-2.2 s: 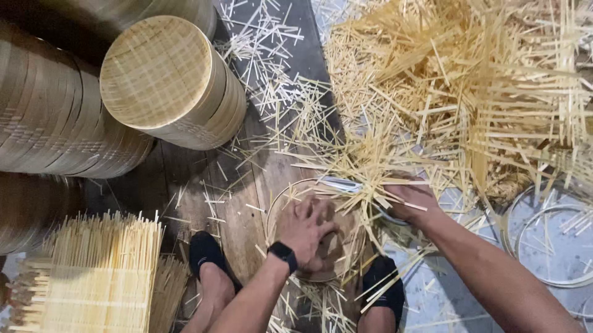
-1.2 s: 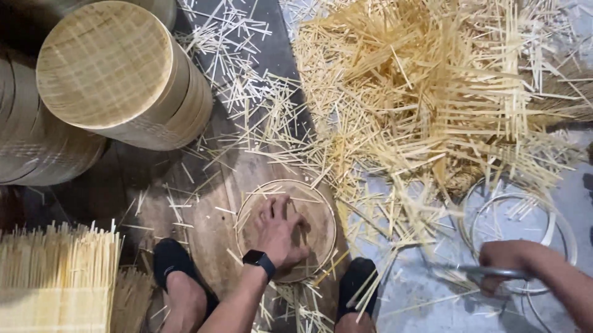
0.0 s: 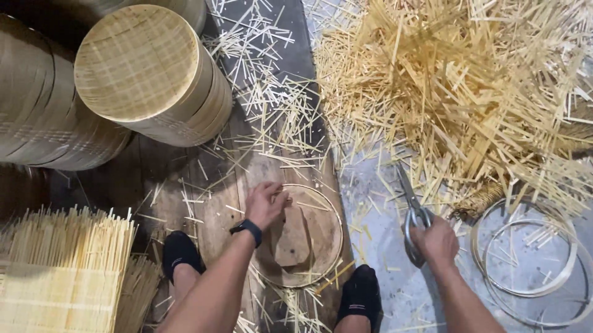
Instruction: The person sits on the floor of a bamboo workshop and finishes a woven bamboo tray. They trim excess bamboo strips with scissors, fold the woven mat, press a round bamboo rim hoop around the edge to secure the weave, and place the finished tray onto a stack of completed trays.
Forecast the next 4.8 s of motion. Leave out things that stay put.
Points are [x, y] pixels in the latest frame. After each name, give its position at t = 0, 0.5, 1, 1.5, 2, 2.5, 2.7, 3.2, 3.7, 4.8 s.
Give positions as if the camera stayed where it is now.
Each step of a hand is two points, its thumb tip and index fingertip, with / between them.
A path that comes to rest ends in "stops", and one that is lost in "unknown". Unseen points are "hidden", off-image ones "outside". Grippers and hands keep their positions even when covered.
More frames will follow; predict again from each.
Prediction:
round woven bamboo tray: [296, 235] [298, 240] [304, 245] [311, 231] [304, 226] [309, 214] [252, 214] [272, 206] [280, 225] [181, 56]
round wooden mold: [296, 236] [298, 240] [302, 247] [306, 233] [305, 230] [330, 240] [360, 246] [334, 215] hidden [287, 217]
left hand: [286, 195]/[280, 185] [316, 190]/[305, 188] [263, 225]/[262, 224] [272, 250]/[279, 246] [263, 245]/[264, 250] [285, 216]/[293, 207] [202, 195]/[217, 195] [213, 176]/[219, 173] [228, 192]/[216, 180] [184, 138]/[190, 130]
right hand: [410, 224]/[426, 214] [342, 227]/[344, 229] [350, 248]/[348, 246] [349, 259]/[345, 262] [341, 246]/[347, 248] [352, 242]/[354, 238] [398, 249]/[373, 228] [351, 237]/[343, 227] [345, 258]/[336, 264] [348, 258]/[341, 258]

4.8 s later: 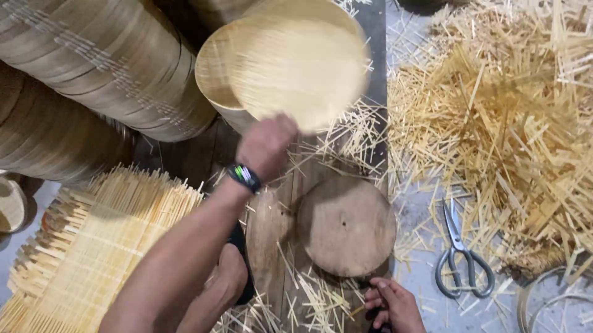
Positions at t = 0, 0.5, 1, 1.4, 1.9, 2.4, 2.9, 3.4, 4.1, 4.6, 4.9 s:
round woven bamboo tray: [298, 65] [246, 58] [253, 57] stops
woven bamboo mat: [107, 254] [107, 254] [107, 254] [119, 249] [94, 258] [124, 250] [119, 248] [125, 243] [241, 74] [355, 222] [358, 221]
left hand: [278, 130]/[285, 126] [250, 108]/[261, 98] [215, 184]/[192, 139] [166, 278]/[138, 274] [166, 282]/[138, 259] [173, 296]/[142, 256] [171, 288]/[141, 255] [170, 294]/[142, 260] [238, 275]/[247, 234] [333, 275]/[337, 260] [328, 241]/[301, 213]
right hand: [382, 284]/[373, 283] [382, 288]/[373, 287] [385, 281]/[376, 282] [388, 275]/[376, 274] [392, 273]/[379, 270] [397, 276]/[384, 272] [395, 268]/[383, 266] [399, 266]/[387, 264] [410, 256]/[389, 251] [432, 252]/[423, 254] [461, 253]/[468, 244]

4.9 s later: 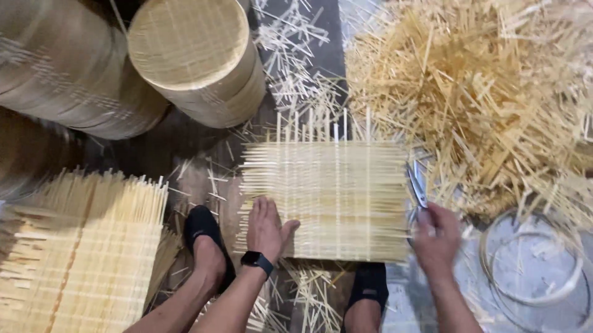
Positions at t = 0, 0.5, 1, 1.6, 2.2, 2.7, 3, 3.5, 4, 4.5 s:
thin bamboo rim hoop: [531, 257] [531, 257] [551, 267] [381, 211] [328, 232] [319, 203] [319, 205] [319, 202] stops
left hand: [297, 223]/[267, 199] [301, 222]/[277, 194] [306, 230]/[325, 208] [313, 153]/[329, 161] [285, 177]/[292, 188] [270, 164]/[276, 174] [274, 193]/[272, 186] [274, 193]/[270, 186] [274, 193]/[270, 189] [275, 195]/[272, 191]
right hand: [421, 216]/[427, 206] [351, 219]/[366, 200] [486, 263]/[505, 262] [462, 265]/[446, 249] [384, 167]/[382, 189] [378, 189]/[376, 187] [367, 195]/[375, 189] [364, 185]/[367, 178] [368, 187]/[372, 181] [369, 190]/[374, 185]

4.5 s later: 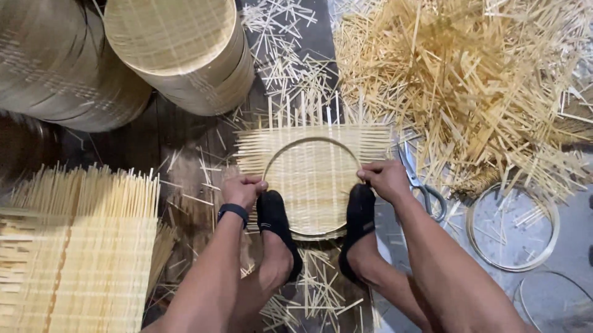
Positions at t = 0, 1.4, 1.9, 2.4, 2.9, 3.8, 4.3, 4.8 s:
metal scissors: [416, 183] [416, 183] [416, 183] [416, 183] [416, 183] [416, 183] [416, 183] [419, 205]
woven bamboo mat: [313, 180] [318, 191] [317, 191] [321, 186] [302, 187] [318, 185] [323, 198] [327, 202]
thin bamboo rim hoop: [312, 187] [317, 184] [316, 186] [320, 177] [301, 190] [320, 186] hidden hidden
left hand: [267, 185]/[263, 180] [315, 140]/[309, 148] [314, 141]/[307, 153] [287, 147]/[280, 153] [256, 153]/[252, 154] [261, 168]/[274, 169] [260, 180]/[269, 187] [340, 208]/[304, 172]
right hand: [362, 175]/[366, 169] [333, 142]/[336, 144] [340, 145]/[342, 161] [297, 131]/[319, 147] [360, 146]/[362, 135] [361, 186]/[367, 191] [386, 208]/[373, 210] [416, 230]/[429, 225]

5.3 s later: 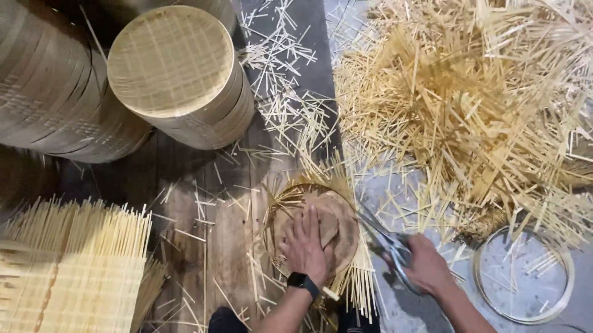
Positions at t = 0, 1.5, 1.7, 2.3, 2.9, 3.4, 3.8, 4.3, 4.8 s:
metal scissors: [389, 242] [385, 212] [376, 202] [383, 209] [370, 204] [390, 213] [370, 210] [364, 205] [377, 207]
round wooden mold: [313, 231] [323, 234] [327, 236] [323, 235] [325, 243] [326, 250] [322, 244] [320, 242] [319, 239]
woven bamboo mat: [317, 233] [320, 231] [323, 234] [319, 233] [323, 239] [326, 247] [322, 241] stops
left hand: [330, 248]/[310, 204] [351, 262]/[320, 204] [347, 261]/[334, 213] [351, 265]/[325, 208] [337, 262]/[321, 218] [333, 270]/[329, 211] [329, 261]/[319, 210] [319, 265]/[328, 218] [338, 262]/[330, 223]
right hand: [384, 259]/[401, 238] [399, 221]/[406, 215] [391, 220]/[398, 206] [398, 227]/[405, 212] [386, 213]/[394, 201] [405, 225]/[405, 208] [387, 225]/[391, 215] [380, 211]/[386, 204] [391, 216]/[392, 204]

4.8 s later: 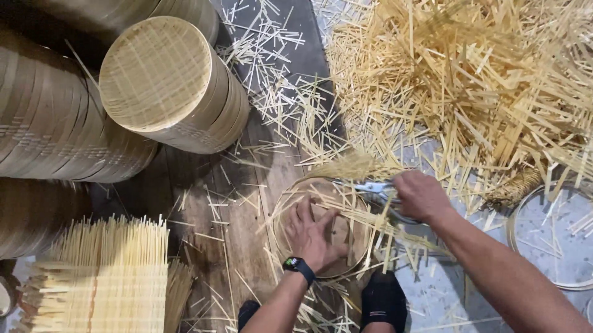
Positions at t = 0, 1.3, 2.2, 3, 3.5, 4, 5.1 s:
metal scissors: [380, 189] [383, 192] [458, 128] [425, 187] stops
round wooden mold: [323, 228] [319, 234] [316, 234] [329, 246] [329, 241] [327, 239] [327, 232]
woven bamboo mat: [323, 228] [319, 234] [316, 234] [329, 245] [329, 241] [329, 241] [319, 229]
thin bamboo rim hoop: hidden [319, 234] [316, 234] [329, 245] [329, 241] [329, 241] [319, 229]
left hand: [345, 249]/[334, 211] [315, 267]/[338, 241] [307, 210]/[288, 189] [343, 197]/[334, 191] [292, 215]/[289, 214] [290, 258]/[293, 266] [293, 260]/[295, 253]
right hand: [398, 196]/[399, 184] [393, 203]/[396, 192] [452, 143]/[468, 154] [374, 224]/[377, 226] [374, 241]/[375, 241] [374, 245]/[374, 241] [348, 235]/[368, 205]

